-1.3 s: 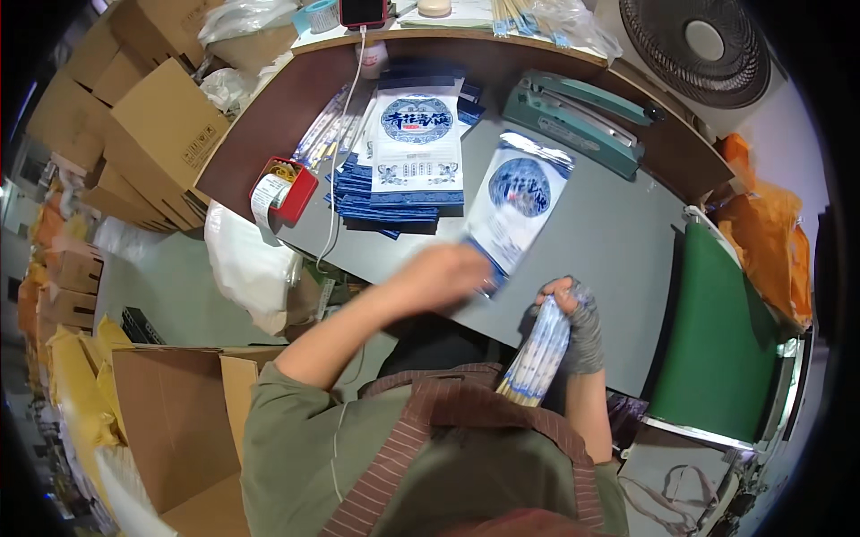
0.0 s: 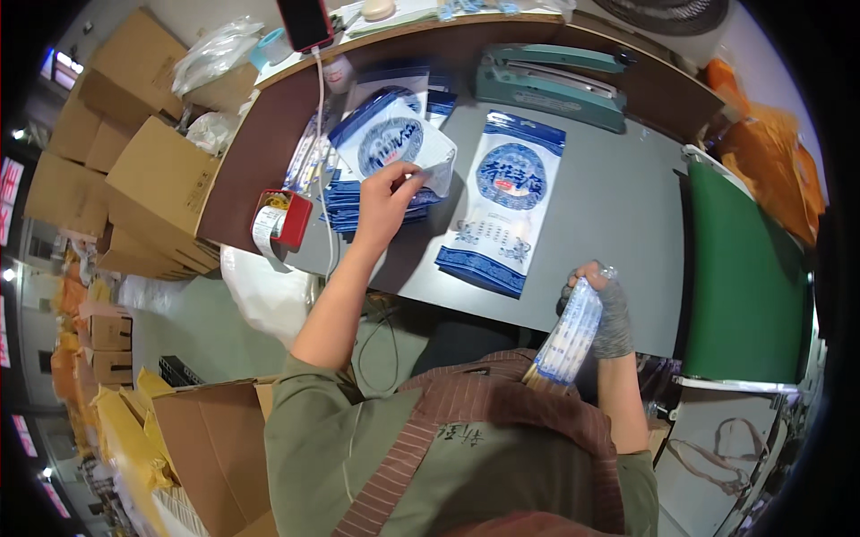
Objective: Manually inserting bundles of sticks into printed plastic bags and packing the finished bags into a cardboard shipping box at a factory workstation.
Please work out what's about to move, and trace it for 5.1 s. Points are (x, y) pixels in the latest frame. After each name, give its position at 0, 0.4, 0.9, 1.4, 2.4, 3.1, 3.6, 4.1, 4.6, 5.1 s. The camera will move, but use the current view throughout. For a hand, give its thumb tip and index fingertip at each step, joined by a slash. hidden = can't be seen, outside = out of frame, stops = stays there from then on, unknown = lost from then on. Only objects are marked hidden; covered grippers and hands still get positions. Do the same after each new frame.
bundle of wrapped sticks: (568, 336) (573, 347) (554, 352) (579, 319) hidden hidden hidden hidden hidden hidden
blue and white printed plastic bag: (391, 142) (585, 219) (592, 236) (602, 204) (648, 249) (516, 170) (538, 192) (372, 324) (267, 480) (277, 458)
stack of filled blue and white bags: (501, 203) (501, 203) (501, 203) (501, 203) (501, 203) (501, 203) (518, 255) (396, 334) (278, 472) (280, 461)
left hand: (424, 178)/(420, 176) (574, 282)/(586, 276) (581, 321)/(593, 313) (560, 280)/(574, 263) (669, 180)/(637, 141) (477, 210)/(489, 196) (494, 247)/(502, 230) (327, 416)/(330, 362) (262, 488)/(269, 474) (232, 460)/(228, 459)
right hand: (594, 274)/(586, 277) (588, 302)/(581, 289) (556, 325)/(566, 303) (610, 292)/(629, 263) (736, 237)/(717, 211) (563, 236)/(551, 210) (601, 232)/(562, 228) (383, 359)/(379, 337) (284, 362)/(271, 315) (395, 326)/(378, 271)

